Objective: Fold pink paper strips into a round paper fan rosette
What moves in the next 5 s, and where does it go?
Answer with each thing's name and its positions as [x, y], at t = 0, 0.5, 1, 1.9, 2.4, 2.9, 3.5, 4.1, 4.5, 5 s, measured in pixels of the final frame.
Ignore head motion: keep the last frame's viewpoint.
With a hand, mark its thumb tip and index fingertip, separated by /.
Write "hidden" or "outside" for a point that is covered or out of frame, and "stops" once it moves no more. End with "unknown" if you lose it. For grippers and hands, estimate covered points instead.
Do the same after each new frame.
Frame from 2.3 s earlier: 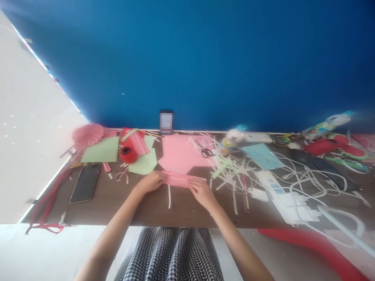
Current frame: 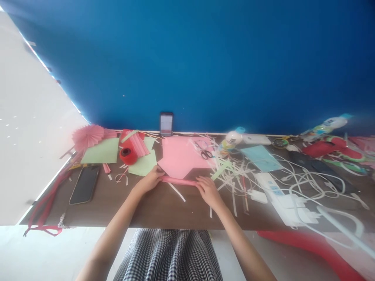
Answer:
pleated pink paper strip: [179, 181] [178, 172] [177, 170] [181, 180] [183, 180] [184, 182] [186, 182] [185, 185] [181, 188] [183, 189]
left hand: [162, 178]/[166, 178] [160, 168]/[162, 164] unknown
right hand: [197, 184]/[194, 184] [201, 186]/[195, 182] [183, 192]/[180, 188] [183, 176]/[183, 174] [183, 176]/[183, 175] [188, 177]/[187, 177] [205, 166]/[202, 159] [199, 179]/[199, 180] [199, 184]/[196, 185] [197, 186]/[197, 189]

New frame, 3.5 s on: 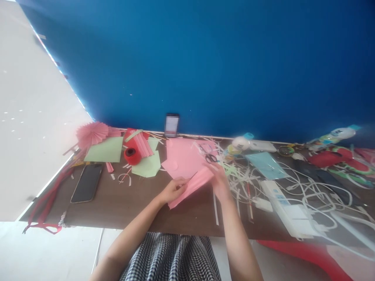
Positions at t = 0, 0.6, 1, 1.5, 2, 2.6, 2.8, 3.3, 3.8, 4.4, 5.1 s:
pleated pink paper strip: [191, 186] [191, 190] [186, 192] [188, 193] [186, 191] [186, 187] [185, 187] [185, 185] [186, 188] [184, 190] [182, 188]
left hand: [187, 186]/[194, 180] [187, 192]/[192, 191] [177, 189]/[182, 191] [177, 195]/[177, 197] [171, 194]/[172, 193] [165, 182]/[166, 181] [164, 183]/[164, 185] [165, 184]/[167, 181] [167, 184]/[170, 185] [168, 184]/[168, 183] [165, 182]/[163, 179]
right hand: [212, 171]/[208, 163] [205, 184]/[205, 185] [204, 189]/[201, 190] [203, 191]/[202, 194] [202, 189]/[202, 192] [207, 188]/[206, 190] [207, 188]/[206, 191] [205, 187]/[204, 189] [197, 187]/[194, 184] [180, 185]/[179, 184] [180, 186]/[178, 188]

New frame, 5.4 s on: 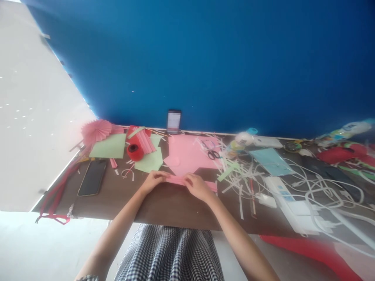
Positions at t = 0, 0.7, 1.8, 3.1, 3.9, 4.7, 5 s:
pleated pink paper strip: [186, 182] [187, 181] [193, 182] [187, 178] [188, 180] [196, 176] [197, 176]
left hand: [167, 178]/[170, 177] [168, 178]/[170, 177] [170, 179]/[170, 177] [170, 179]/[171, 179] [173, 180]/[174, 179] [180, 185]/[180, 190] [186, 180]/[188, 178]
right hand: [184, 179]/[182, 182] [184, 181]/[180, 179] [179, 185]/[174, 182] [184, 180]/[180, 180] [187, 181]/[183, 182] [198, 175]/[201, 168] [198, 173]/[200, 179]

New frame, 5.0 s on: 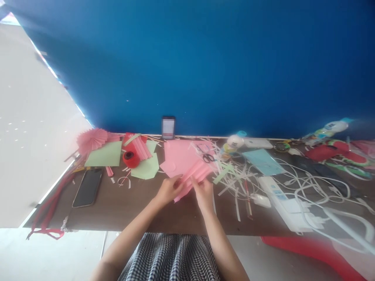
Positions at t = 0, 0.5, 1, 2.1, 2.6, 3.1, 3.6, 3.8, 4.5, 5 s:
pleated pink paper strip: [192, 180] [191, 184] [193, 180] [193, 186] [189, 192] [189, 195] [193, 197] [191, 192] [183, 176] [181, 176]
left hand: [181, 185]/[184, 182] [189, 183]/[192, 178] [189, 181]/[193, 170] [194, 182]/[197, 169] [196, 184]/[194, 170] [192, 182]/[196, 175] [188, 177]/[189, 170] [184, 174]/[183, 169] [177, 173]/[177, 171] [177, 176]/[177, 173]
right hand: [192, 177]/[195, 183] [195, 176]/[196, 181] [195, 173]/[198, 180] [199, 172]/[199, 170] [198, 173]/[198, 173] [199, 174]/[199, 173] [191, 179]/[193, 177] [188, 181]/[189, 184] [193, 185]/[197, 183] [197, 183]/[202, 177]

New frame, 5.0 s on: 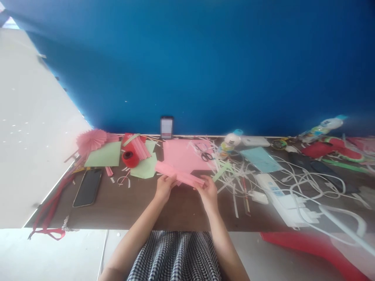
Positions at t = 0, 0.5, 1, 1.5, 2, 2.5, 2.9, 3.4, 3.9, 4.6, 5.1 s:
pleated pink paper strip: [179, 175] [182, 176] [183, 177] [187, 179] [188, 180] [185, 182] [185, 181] [192, 182] [194, 184] [181, 178] [177, 178]
left hand: [175, 174]/[176, 172] [181, 178]/[184, 177] [176, 174]/[180, 176] [175, 175]/[178, 175] [172, 174]/[176, 176] [174, 175]/[177, 174] [174, 176]/[177, 174] [172, 174]/[176, 175] [172, 174]/[176, 175] [171, 173]/[177, 175] [174, 174]/[176, 171]
right hand: [195, 181]/[200, 175] [187, 179]/[184, 176] [182, 176]/[180, 174] [179, 175]/[175, 174] [177, 179]/[172, 177] [179, 178]/[176, 175] [178, 174]/[175, 173] [176, 178]/[171, 173] [175, 180]/[169, 175] [182, 182]/[177, 178] [185, 181]/[180, 180]

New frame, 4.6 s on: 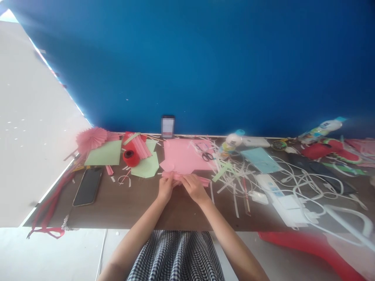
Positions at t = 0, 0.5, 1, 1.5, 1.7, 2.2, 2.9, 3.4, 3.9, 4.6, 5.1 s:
left hand: [173, 172]/[178, 174] [176, 174]/[177, 171] [171, 171]/[172, 168] [174, 174]/[175, 168] [177, 176]/[176, 171] [174, 173]/[174, 170] [179, 177]/[175, 169] [169, 170]/[171, 170] [168, 168]/[169, 169] [179, 178]/[182, 174] [178, 177]/[177, 172]
right hand: [184, 181]/[178, 178] [187, 181]/[181, 179] [194, 177]/[194, 176] [195, 176]/[199, 175] [195, 176]/[198, 175] [192, 179]/[192, 176] [188, 184]/[185, 183] [191, 187]/[188, 185] [194, 188]/[190, 185] [185, 179]/[185, 180] [185, 181]/[184, 182]

